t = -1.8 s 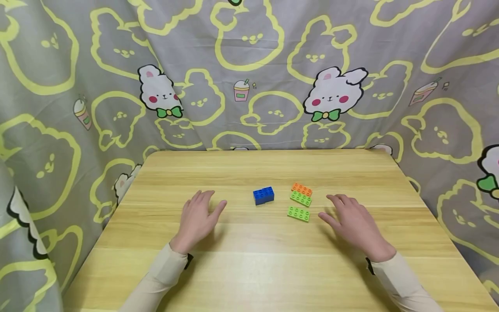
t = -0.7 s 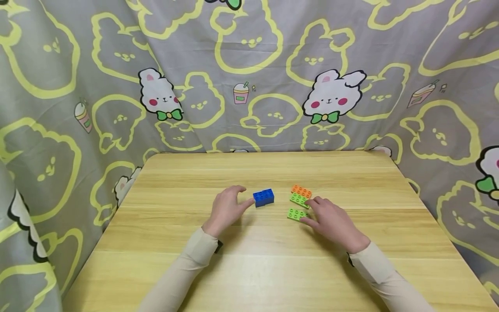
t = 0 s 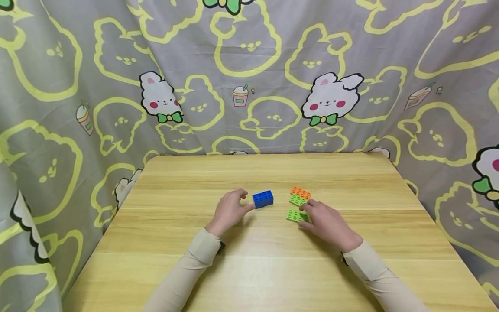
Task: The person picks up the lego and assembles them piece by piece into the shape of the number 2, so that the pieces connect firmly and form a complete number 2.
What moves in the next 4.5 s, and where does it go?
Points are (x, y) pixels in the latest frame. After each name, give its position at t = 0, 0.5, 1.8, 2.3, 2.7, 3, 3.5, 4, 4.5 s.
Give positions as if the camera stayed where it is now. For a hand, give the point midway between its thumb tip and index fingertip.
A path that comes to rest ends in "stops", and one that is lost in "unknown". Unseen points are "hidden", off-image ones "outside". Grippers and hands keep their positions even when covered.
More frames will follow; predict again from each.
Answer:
blue square lego brick: (258, 200) (258, 200) (253, 206) (250, 212) (250, 215) (252, 216) (258, 217) (267, 223) (270, 225)
lime green lego plate: (296, 217) (296, 217) (293, 220) (289, 223) (285, 224) (282, 225) (280, 227) stops
left hand: (252, 201) (256, 201) (252, 205) (249, 212) (249, 214) (252, 215) (258, 217) (266, 223) (269, 226)
right hand: (301, 220) (300, 221) (298, 223) (293, 226) (290, 227) (287, 228) (285, 230) stops

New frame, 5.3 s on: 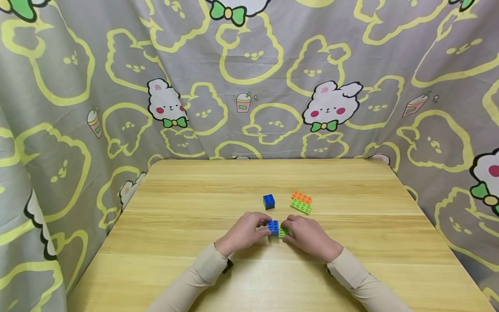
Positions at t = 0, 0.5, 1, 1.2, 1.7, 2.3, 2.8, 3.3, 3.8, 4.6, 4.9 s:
right hand: (283, 237) (282, 236) (277, 229) stops

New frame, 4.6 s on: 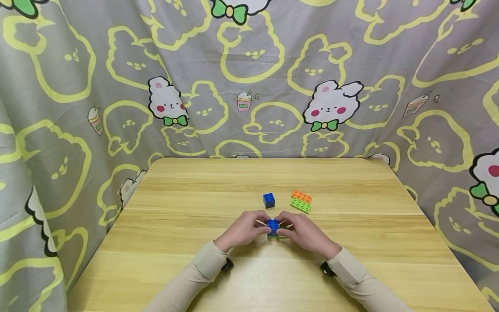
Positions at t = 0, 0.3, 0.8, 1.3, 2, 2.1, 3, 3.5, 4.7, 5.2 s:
right hand: (275, 230) (275, 230) (275, 230) (274, 230) (274, 230) (275, 230) (275, 230) (275, 230) (303, 207) (302, 208)

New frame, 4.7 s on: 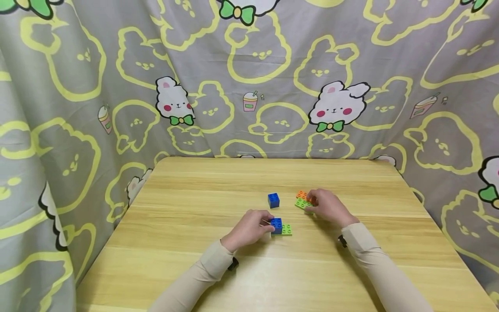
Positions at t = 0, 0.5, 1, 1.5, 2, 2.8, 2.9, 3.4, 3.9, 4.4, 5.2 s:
lime green lego plate: (304, 205) (304, 206) (300, 204) (294, 205) (287, 212) (284, 219) stops
right hand: (308, 207) (307, 208) (303, 205) (297, 208) (291, 214) (286, 222) (285, 222) (285, 223) (284, 223) (280, 223) (280, 224)

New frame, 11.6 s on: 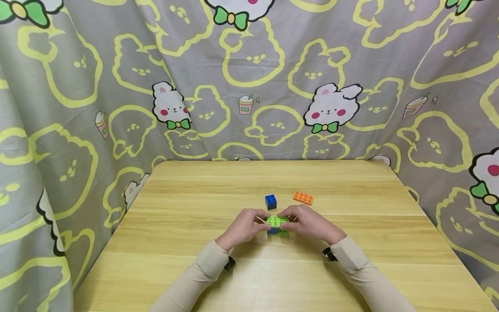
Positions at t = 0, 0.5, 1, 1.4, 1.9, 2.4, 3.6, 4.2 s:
right hand: (279, 224) (279, 224) (279, 225) (279, 225) (283, 214) (284, 202) (272, 198) (270, 202)

